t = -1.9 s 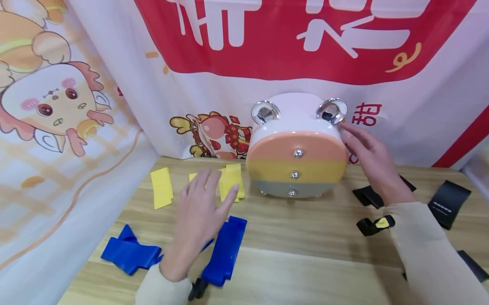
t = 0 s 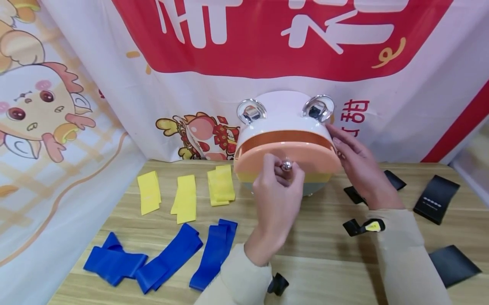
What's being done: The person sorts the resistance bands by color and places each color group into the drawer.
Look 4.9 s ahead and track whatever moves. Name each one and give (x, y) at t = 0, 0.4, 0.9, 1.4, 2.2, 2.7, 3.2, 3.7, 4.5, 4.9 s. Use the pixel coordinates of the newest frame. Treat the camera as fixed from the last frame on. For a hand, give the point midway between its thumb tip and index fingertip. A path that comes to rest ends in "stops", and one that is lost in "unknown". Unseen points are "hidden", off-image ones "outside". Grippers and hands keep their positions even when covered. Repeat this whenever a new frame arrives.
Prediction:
peach drawer: (288, 155) (290, 168) (291, 180) stops
yellow resistance band: (221, 185) (221, 185) (221, 185) (221, 185) (221, 185) (220, 182) (220, 182) (219, 181) (215, 141) (265, 132)
left hand: (288, 165) (291, 185) (294, 200) (272, 222) (224, 199) (220, 199) (214, 193) (208, 181) (200, 123) (249, 113)

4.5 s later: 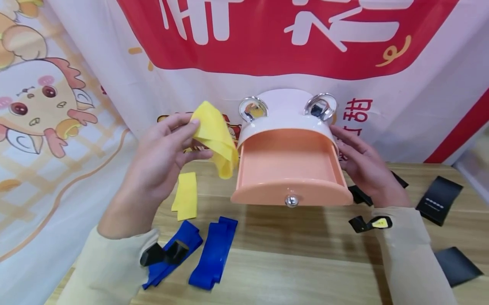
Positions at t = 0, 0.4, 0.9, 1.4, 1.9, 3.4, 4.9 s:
yellow resistance band: (216, 138) (267, 130) (320, 142) (300, 160) (298, 164) (290, 166) (290, 166)
left hand: (201, 120) (251, 110) (290, 125) (268, 145) (264, 153) (180, 180) (178, 172)

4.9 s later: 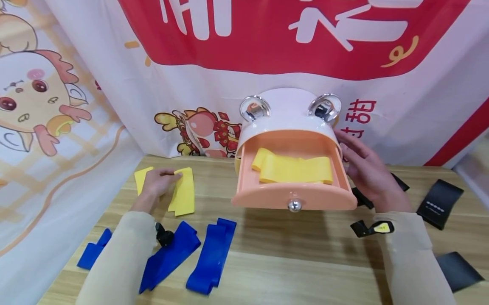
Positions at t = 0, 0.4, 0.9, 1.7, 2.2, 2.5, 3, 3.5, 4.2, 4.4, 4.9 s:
yellow resistance band: (183, 191) (183, 180) (180, 153) (254, 138) (318, 133) (350, 130) (324, 154) (305, 161) (299, 167) (297, 168) (294, 168)
left hand: (176, 172) (171, 161) (166, 133) (226, 101) (295, 106) (322, 105) (291, 130) (274, 140) (266, 153) (262, 151) (262, 157)

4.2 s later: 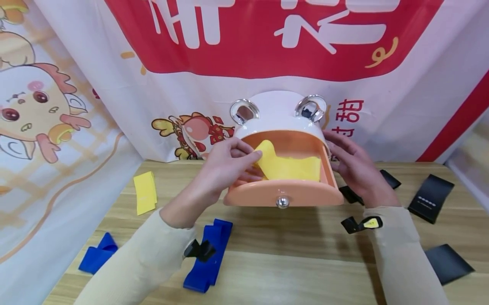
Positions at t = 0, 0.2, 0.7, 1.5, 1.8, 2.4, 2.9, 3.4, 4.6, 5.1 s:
yellow resistance band: (145, 192) (145, 192) (145, 192) (145, 192) (145, 192) (145, 192) (145, 192) (145, 192) (139, 191) (133, 186)
left hand: (255, 153) (252, 152) (252, 158) (235, 149) (216, 156) (164, 175) (139, 189) (134, 194) (142, 193) (131, 184)

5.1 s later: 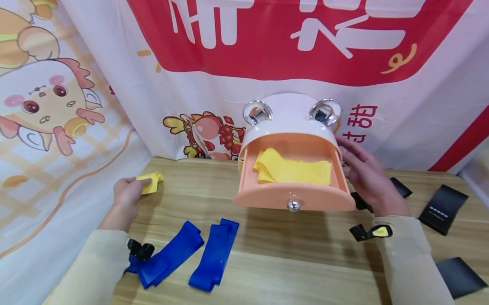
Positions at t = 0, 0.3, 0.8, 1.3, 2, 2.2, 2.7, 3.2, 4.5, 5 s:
yellow resistance band: (151, 182) (155, 179) (173, 168) (193, 171) (212, 168) (224, 160) (248, 137) (300, 127) (308, 165) (303, 167)
left hand: (141, 179) (148, 172) (168, 160) (184, 160) (196, 154) (204, 147) (220, 123) (275, 104) (278, 149) (265, 150)

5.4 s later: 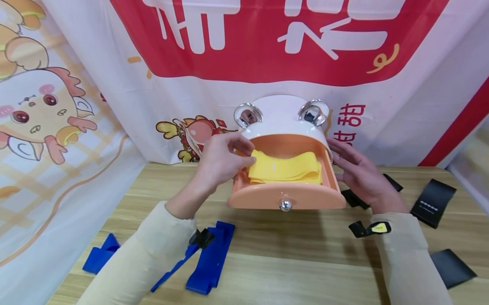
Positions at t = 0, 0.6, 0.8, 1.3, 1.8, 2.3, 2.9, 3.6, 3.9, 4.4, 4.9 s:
peach drawer: (287, 190) (287, 190) (287, 190) (287, 190) (287, 190) (286, 189) (282, 178) (282, 148) stops
yellow drawer: hidden hidden hidden hidden hidden hidden hidden (295, 176) (295, 176) (282, 173) (282, 175)
left hand: (251, 154) (251, 155) (248, 154) (249, 171) (283, 200) (287, 204) (283, 193) (280, 155) (279, 160) (279, 179) (280, 183)

